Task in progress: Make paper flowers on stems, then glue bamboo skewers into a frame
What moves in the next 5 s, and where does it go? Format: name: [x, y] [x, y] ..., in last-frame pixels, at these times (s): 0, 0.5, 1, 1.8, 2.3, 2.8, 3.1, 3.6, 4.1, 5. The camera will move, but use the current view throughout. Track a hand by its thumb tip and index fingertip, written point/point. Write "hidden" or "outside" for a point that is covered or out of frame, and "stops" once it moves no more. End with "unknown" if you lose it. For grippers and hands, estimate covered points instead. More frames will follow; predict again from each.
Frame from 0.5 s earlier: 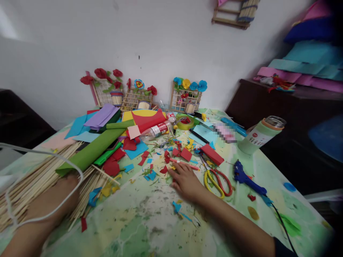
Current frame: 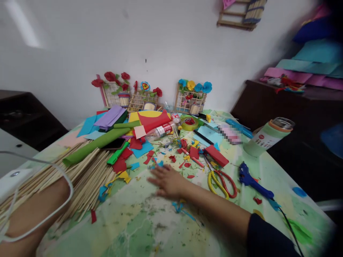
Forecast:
small bunch of bamboo skewers: hidden [124, 170] [163, 189] [172, 183] [172, 187] [172, 185] [172, 180] [171, 182] [172, 186] [171, 181]
right hand: [155, 196]/[149, 179] [148, 172]/[150, 159] [186, 167]/[180, 163] [179, 196]/[179, 172] [177, 209]/[178, 178] [178, 206]/[177, 177] [177, 192]/[177, 170] [176, 190]/[176, 168] unknown

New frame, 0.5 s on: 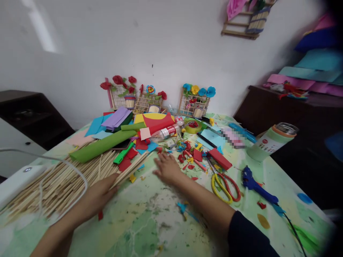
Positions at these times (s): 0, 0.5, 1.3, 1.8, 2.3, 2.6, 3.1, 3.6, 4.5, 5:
small bunch of bamboo skewers: [130, 169] [168, 189] [176, 184] [176, 188] [176, 186] [176, 181] [175, 183] [176, 187] [175, 182] [177, 179]
left hand: [119, 184]/[122, 179] [151, 191]/[158, 192] [173, 194]/[172, 171] [172, 204]/[171, 177] [172, 207]/[171, 179] [174, 194]/[170, 173] [173, 193]/[172, 173] [172, 202]/[171, 180] [172, 196]/[170, 176] [173, 195]/[171, 173]
right hand: [152, 172]/[154, 159] [190, 168]/[184, 164] [183, 197]/[183, 173] [181, 210]/[182, 179] [182, 207]/[181, 178] [181, 193]/[181, 171] [180, 191]/[180, 169] unknown

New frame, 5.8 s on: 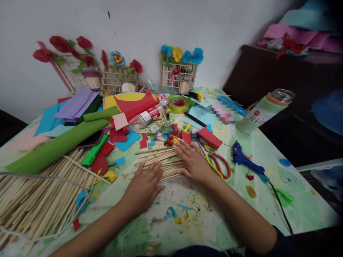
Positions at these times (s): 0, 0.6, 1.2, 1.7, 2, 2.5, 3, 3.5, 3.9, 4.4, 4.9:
small bunch of bamboo skewers: [165, 163] [165, 148] [163, 154] [162, 155] [161, 147] [162, 148] [162, 146] [161, 145] [161, 148] [161, 151] [162, 147]
left hand: [163, 186]/[164, 172] [163, 162]/[166, 147] [163, 166]/[163, 148] [163, 170]/[163, 150] [162, 152]/[163, 139] [151, 157]/[147, 143] [158, 166]/[158, 150] [159, 155]/[158, 141] [159, 167]/[157, 150] [147, 161]/[146, 149] [145, 159]/[145, 157]
right hand: [174, 173]/[174, 149] [163, 157]/[162, 140] [163, 162]/[163, 144] [164, 168]/[163, 149] [163, 151]/[163, 135] [171, 161]/[180, 143] [166, 175]/[166, 153] [164, 164]/[166, 144] unknown

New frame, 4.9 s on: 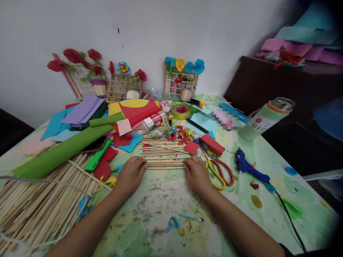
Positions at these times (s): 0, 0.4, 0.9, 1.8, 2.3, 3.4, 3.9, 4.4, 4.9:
bamboo skewer: [165, 166] [165, 167] [166, 168] [167, 166] [165, 172] [167, 174] stops
left hand: [147, 165]/[147, 163] [148, 165]/[147, 166] [149, 166]/[150, 164] [141, 168]/[151, 163] [150, 175]/[154, 170] [160, 181]/[165, 166] [167, 188]/[168, 167] [167, 189]/[167, 168] [161, 182]/[163, 163]
right hand: [186, 165]/[183, 165] [185, 165]/[183, 166] [184, 167]/[184, 167] [192, 168]/[187, 169] [183, 176]/[185, 174] [172, 186]/[173, 164] [170, 194]/[170, 167] [168, 196]/[169, 168] [173, 181]/[179, 159]

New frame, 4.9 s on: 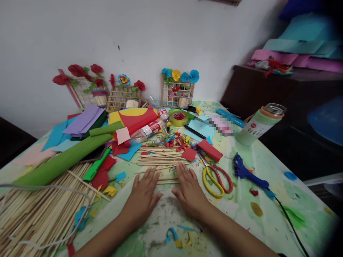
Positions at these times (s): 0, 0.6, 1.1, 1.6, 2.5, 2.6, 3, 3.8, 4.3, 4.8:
left hand: [158, 190]/[160, 171] [142, 175]/[145, 161] [163, 197]/[165, 177] [166, 201]/[165, 178] [165, 200]/[165, 178] [165, 200]/[165, 178] [165, 200]/[166, 177] [158, 189]/[162, 185] [149, 179]/[150, 183] [152, 159]/[154, 158]
right hand: [170, 189]/[176, 166] [176, 183]/[182, 163] [165, 203]/[168, 174] [165, 208]/[167, 178] [165, 205]/[172, 176] [165, 204]/[172, 175] unknown

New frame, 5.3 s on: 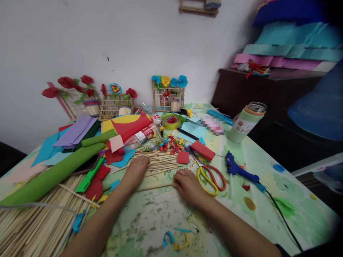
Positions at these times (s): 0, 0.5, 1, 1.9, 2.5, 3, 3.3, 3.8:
bamboo skewer: [158, 187] [157, 186] [158, 186] [156, 187] [156, 187] [163, 187] [163, 196] [158, 195]
bamboo skewer: hidden hidden hidden [150, 141] [157, 149] [165, 181] [166, 192] [159, 192]
bamboo skewer: [157, 173] [157, 173] [157, 173] [157, 173] [157, 173] [157, 173] [156, 180] [158, 183]
left hand: [149, 163]/[149, 166] [142, 163]/[143, 164] [146, 174]/[148, 175] [148, 153]/[149, 156] [139, 152]/[143, 152] [145, 190]/[153, 183] [147, 193]/[154, 188] [151, 192]/[150, 183]
right hand: [174, 185]/[175, 184] [174, 184]/[175, 185] [173, 184]/[175, 184] [173, 185]/[174, 185] [174, 184]/[175, 185] [178, 178]/[178, 182] [178, 176]/[178, 180] [169, 199]/[172, 184]

